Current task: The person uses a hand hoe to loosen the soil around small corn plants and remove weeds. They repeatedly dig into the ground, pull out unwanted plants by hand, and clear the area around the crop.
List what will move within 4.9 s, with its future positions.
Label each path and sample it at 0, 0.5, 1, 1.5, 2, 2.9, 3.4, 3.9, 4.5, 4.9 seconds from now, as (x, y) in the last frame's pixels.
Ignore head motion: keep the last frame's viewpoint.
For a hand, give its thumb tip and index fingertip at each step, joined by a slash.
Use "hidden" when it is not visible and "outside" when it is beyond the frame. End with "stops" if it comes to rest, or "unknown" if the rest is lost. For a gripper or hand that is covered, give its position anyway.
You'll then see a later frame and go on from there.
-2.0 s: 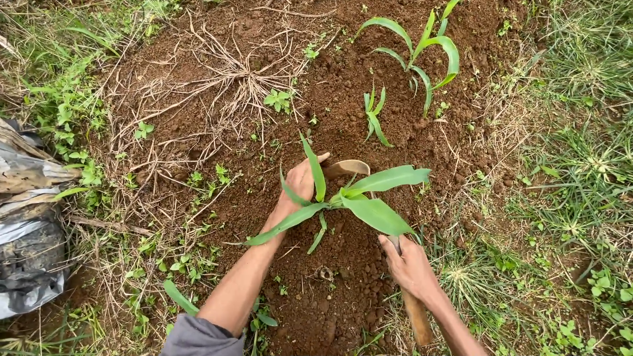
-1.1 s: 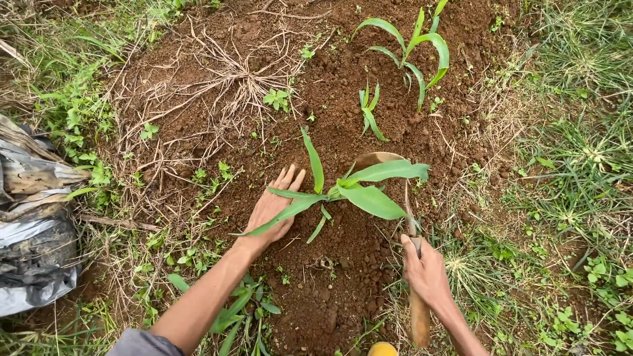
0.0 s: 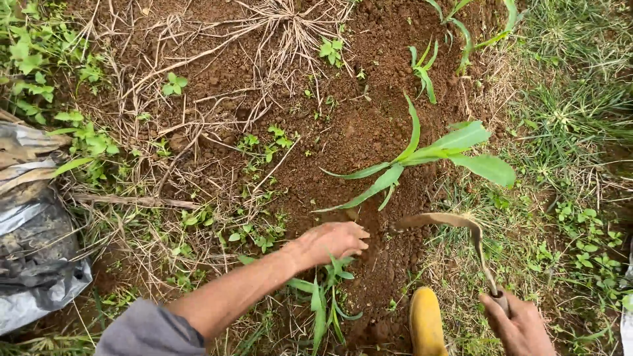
hand hoe with curved blade and wooden handle: (491, 281) (497, 268) (416, 242) (418, 253) (418, 254) (416, 256) (410, 251) (417, 263) (466, 295) (438, 289)
small seedling with long narrow leaves: (334, 310) (334, 310) (334, 310) (334, 310) (343, 313) outside outside hidden hidden hidden
left hand: (360, 244)/(368, 240) (308, 258)/(331, 232) (323, 279)/(312, 264) outside (370, 333)/(347, 322) outside outside outside (385, 293)/(360, 262) (362, 309)/(368, 286)
right hand: (485, 299)/(492, 319) (496, 296)/(510, 311) (429, 259)/(439, 274) (424, 271)/(435, 286) (422, 272)/(434, 285) (418, 273)/(435, 285) (411, 264)/(428, 274) (421, 281)/(433, 293) (462, 311)/(468, 331) (434, 305)/(441, 324)

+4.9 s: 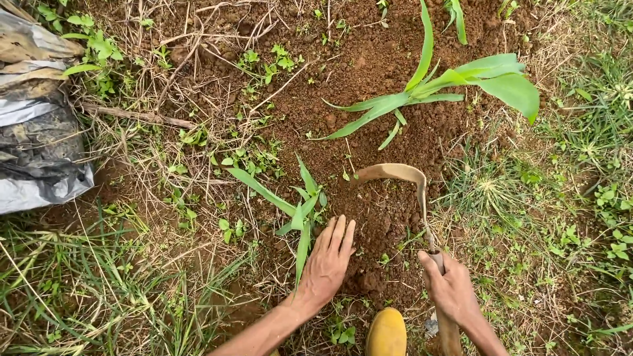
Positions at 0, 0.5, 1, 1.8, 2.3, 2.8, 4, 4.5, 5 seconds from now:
hand hoe with curved blade and wooden handle: (431, 242) (428, 249) (397, 255) (463, 250) (423, 217) (443, 243) (423, 246) stops
left hand: (345, 250)/(353, 225) (327, 297)/(342, 280) (343, 285)/(346, 260) (338, 221)/(335, 202) (378, 294)/(381, 280) (270, 208)/(283, 200) (296, 269)/(295, 249) (298, 237)/(300, 229) (295, 301)/(294, 307)
right hand: (423, 258)/(429, 278) (421, 268)/(430, 285) (401, 273)/(404, 269) (454, 268)/(460, 283) (415, 232)/(420, 245) (439, 260)/(442, 269) (415, 263)/(419, 277) (410, 269)/(417, 285) (413, 267)/(417, 282)

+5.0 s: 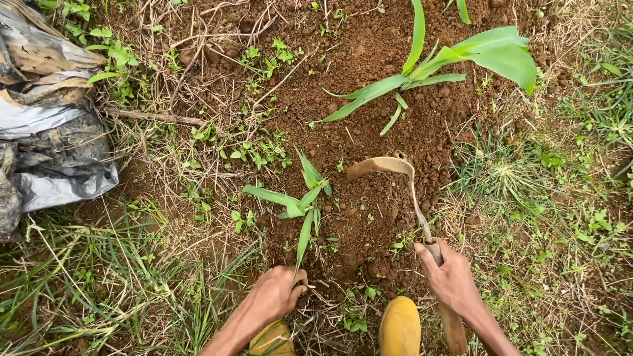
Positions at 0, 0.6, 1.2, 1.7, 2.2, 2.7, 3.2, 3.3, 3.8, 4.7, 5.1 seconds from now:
hand hoe with curved blade and wooden handle: (426, 231) (414, 264) (385, 270) (419, 280) (432, 262) (400, 255) (421, 264) (415, 258) (430, 264) (441, 271) (453, 225)
left hand: (304, 286)/(303, 292) (296, 247)/(306, 236) (294, 252)/(301, 243) (270, 289)/(272, 269) (310, 260)/(330, 232) (328, 279)/(338, 271) (321, 259)/(317, 246) (323, 251)/(319, 236) (310, 233)/(296, 218) (347, 285)/(335, 293) (365, 248)/(368, 218)
right hand: (419, 250)/(425, 266) (417, 282)/(421, 285) (396, 284)/(402, 276) (425, 296)/(425, 300) (427, 280)/(434, 294) (401, 272)/(403, 267) (419, 283)/(422, 280) (412, 277)/(419, 292) (425, 283)/(437, 301) (436, 288)/(445, 307) (444, 242)/(443, 250)

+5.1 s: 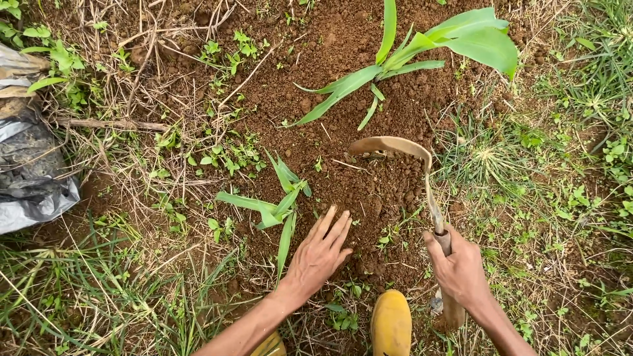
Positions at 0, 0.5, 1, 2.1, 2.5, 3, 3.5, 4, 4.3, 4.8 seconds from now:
hand hoe with curved blade and wooden handle: (437, 220) (422, 219) (438, 229) (430, 245) (422, 244) (422, 230) (411, 225) (406, 227) (392, 173) (337, 123)
small leafy weed tuft: (235, 156) (235, 156) (235, 156) (235, 156) (235, 156) (235, 156) (235, 156) (235, 156) (235, 156) (216, 130)
left hand: (349, 249)/(350, 219) (352, 265)/(349, 230) (346, 262)/(350, 234) (325, 224)/(303, 192) (330, 213)/(301, 187) (272, 273)/(272, 284) (257, 179)/(257, 159) (269, 230)/(262, 204) (254, 222)/(258, 208) (243, 148)/(241, 137)
right hand: (428, 238)/(428, 245) (426, 240)/(431, 251) (436, 249)/(437, 258) (424, 263)/(431, 277) (416, 264)/(421, 274) (417, 252)/(417, 251) (406, 245)/(412, 264) (400, 246)/(407, 259) (388, 197)/(396, 207) (333, 141)/(332, 162)

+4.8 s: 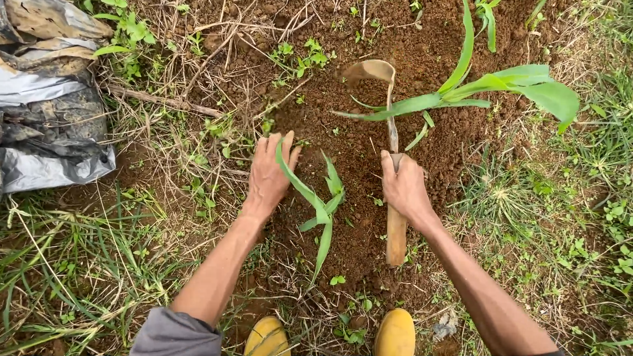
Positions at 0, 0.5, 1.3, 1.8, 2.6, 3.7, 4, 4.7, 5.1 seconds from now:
hand hoe with curved blade and wooden handle: (394, 141) (393, 193) (400, 162) (383, 187) (357, 120) (402, 130) (377, 142) (393, 168) (399, 184)
small leafy weed tuft: (266, 127) (198, 145) (200, 137) stops
bright green broadleaf weed clump: (306, 55) (306, 55) (306, 55) (306, 55) (309, 68) (244, 147) (205, 204) stops
left hand: (296, 149)/(293, 138) (231, 152)/(234, 160) (331, 130)/(321, 93) (298, 180)/(299, 164) (314, 149)/(281, 114) (256, 165)/(263, 146) (253, 174)/(253, 140) (320, 156)/(299, 125) (304, 208)/(306, 186)
right hand: (386, 157)/(381, 177) (389, 213)/(388, 232) (395, 179)/(393, 199) (379, 205)/(377, 225) (352, 126)/(348, 148) (400, 137)/(392, 158) (379, 151)/(379, 176) (396, 183)/(397, 205) (401, 197)/(402, 219)

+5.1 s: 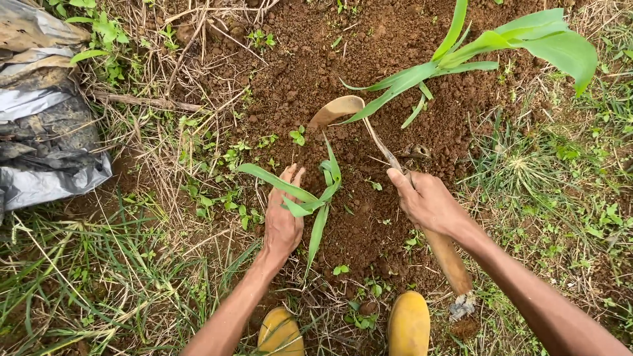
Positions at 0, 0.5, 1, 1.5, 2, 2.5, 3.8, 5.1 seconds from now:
hand hoe with curved blade and wooden handle: (395, 164) (413, 166) (448, 326) (424, 326) (424, 317) (440, 294) (454, 257) (450, 258)
left hand: (296, 199)/(298, 175) (348, 223)/(306, 177) (320, 290)/(283, 255) (343, 276)/(297, 237) (342, 267)/(297, 233) (330, 276)/(309, 236) (360, 253)/(331, 191) (349, 229)/(327, 185)
right hand: (398, 179)/(401, 201) (419, 183)/(419, 208) (452, 346)/(463, 343) (421, 340)/(431, 343) (422, 331)/(428, 344) (445, 309)/(442, 313) (457, 273)/(442, 289) (455, 273)/(440, 291)

